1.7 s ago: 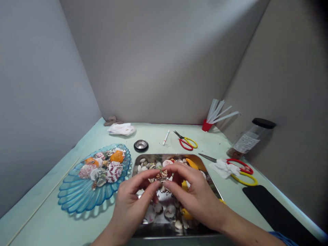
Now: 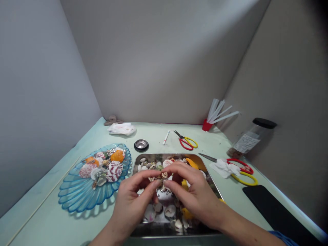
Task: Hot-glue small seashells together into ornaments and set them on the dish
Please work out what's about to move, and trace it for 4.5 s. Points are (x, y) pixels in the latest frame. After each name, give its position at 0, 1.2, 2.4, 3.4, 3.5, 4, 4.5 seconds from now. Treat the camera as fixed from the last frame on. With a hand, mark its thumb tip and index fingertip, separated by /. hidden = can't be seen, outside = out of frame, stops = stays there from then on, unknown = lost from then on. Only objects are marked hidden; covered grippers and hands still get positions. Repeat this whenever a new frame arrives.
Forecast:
left hand: (159, 181)/(161, 175) (158, 182)/(162, 178) (158, 179)/(159, 179) (160, 183)/(159, 184) (160, 183)/(159, 182) (160, 183)/(163, 181) (161, 184)/(162, 183)
right hand: (167, 182)/(162, 175) (168, 182)/(162, 177) (172, 179)/(165, 174) (166, 178)/(167, 181) (166, 178)/(169, 181) (166, 179)/(169, 184) (165, 181)/(167, 186)

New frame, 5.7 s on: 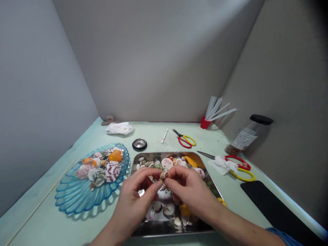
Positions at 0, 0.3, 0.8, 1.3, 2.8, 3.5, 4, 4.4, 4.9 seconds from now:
left hand: (161, 182)/(163, 176) (159, 181)/(161, 175) (160, 180)/(160, 174) (159, 179)/(159, 171) (159, 179)/(159, 182) (160, 181)/(157, 179) (156, 178)/(156, 179) stops
right hand: (165, 180)/(167, 185) (165, 179)/(167, 186) (166, 179)/(168, 187) (165, 179)/(168, 186) (165, 185)/(167, 194) (164, 176)/(167, 183) (165, 176)/(164, 175) stops

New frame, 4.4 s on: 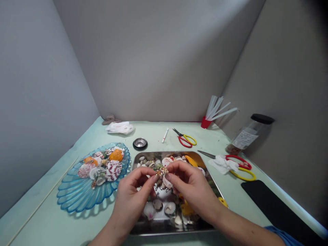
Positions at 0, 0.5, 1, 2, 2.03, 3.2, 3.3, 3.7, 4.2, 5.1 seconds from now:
left hand: (156, 177)/(157, 177) (156, 177)/(157, 178) (156, 177)/(157, 177) (157, 178)/(160, 171) (157, 178)/(160, 172) (159, 178)/(160, 171) (160, 178)/(161, 171) (160, 179)/(161, 173) (159, 176)/(159, 171) (159, 177)/(158, 169)
right hand: (167, 175)/(166, 175) (167, 175)/(164, 174) (168, 174)/(165, 176) (167, 174)/(163, 170) (167, 174)/(163, 170) (166, 179)/(163, 174) (166, 179)/(163, 175) (166, 179)/(161, 172) (165, 179)/(161, 169) (167, 178)/(161, 172)

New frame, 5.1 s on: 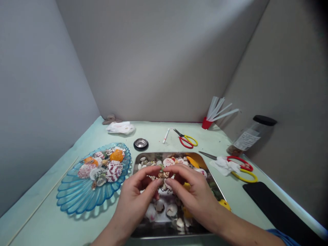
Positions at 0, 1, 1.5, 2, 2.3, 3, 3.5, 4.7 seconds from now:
small speckled seashell ornament: (163, 175) (165, 175) (165, 175) (164, 175) (164, 175) (164, 176) (158, 173) (150, 170)
yellow hot glue gun: (188, 213) (188, 213) (188, 213) (188, 213) (188, 213) (188, 213) (188, 213) (213, 177)
left hand: (161, 178)/(161, 170) (161, 178)/(161, 179) (162, 177)/(161, 180) (161, 177)/(160, 181) (161, 175)/(159, 181) (162, 177)/(161, 179) (156, 172)/(154, 173) (151, 168)/(150, 168)
right hand: (169, 180)/(164, 173) (172, 177)/(168, 178) (172, 175)/(168, 178) (171, 175)/(172, 185) (171, 176)/(173, 181) (172, 177)/(167, 172) (172, 175)/(167, 173) (216, 182)/(205, 178)

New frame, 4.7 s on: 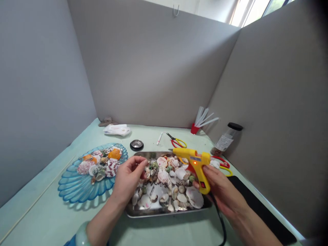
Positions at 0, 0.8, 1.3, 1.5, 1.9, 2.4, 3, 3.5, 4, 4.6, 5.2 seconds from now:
yellow hot glue gun: (195, 163) (174, 162) (176, 174) (172, 179) (171, 180) (170, 185) (168, 187) (169, 185) (169, 187) (175, 173) (181, 164)
right hand: (198, 169)/(190, 168) (170, 174)/(168, 170) (174, 182)/(169, 173) (172, 186)/(167, 177) (171, 186)/(167, 179) (172, 188)/(165, 178) (168, 189)/(166, 175) (177, 184)/(167, 174) (170, 188)/(166, 174) (174, 179)/(170, 177) (173, 173)/(173, 181)

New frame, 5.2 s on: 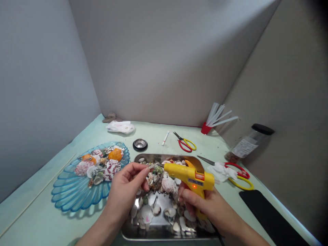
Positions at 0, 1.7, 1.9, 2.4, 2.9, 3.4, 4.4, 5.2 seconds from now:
yellow hot glue gun: (192, 178) hidden hidden hidden (186, 193) (183, 198) (181, 204) (181, 197)

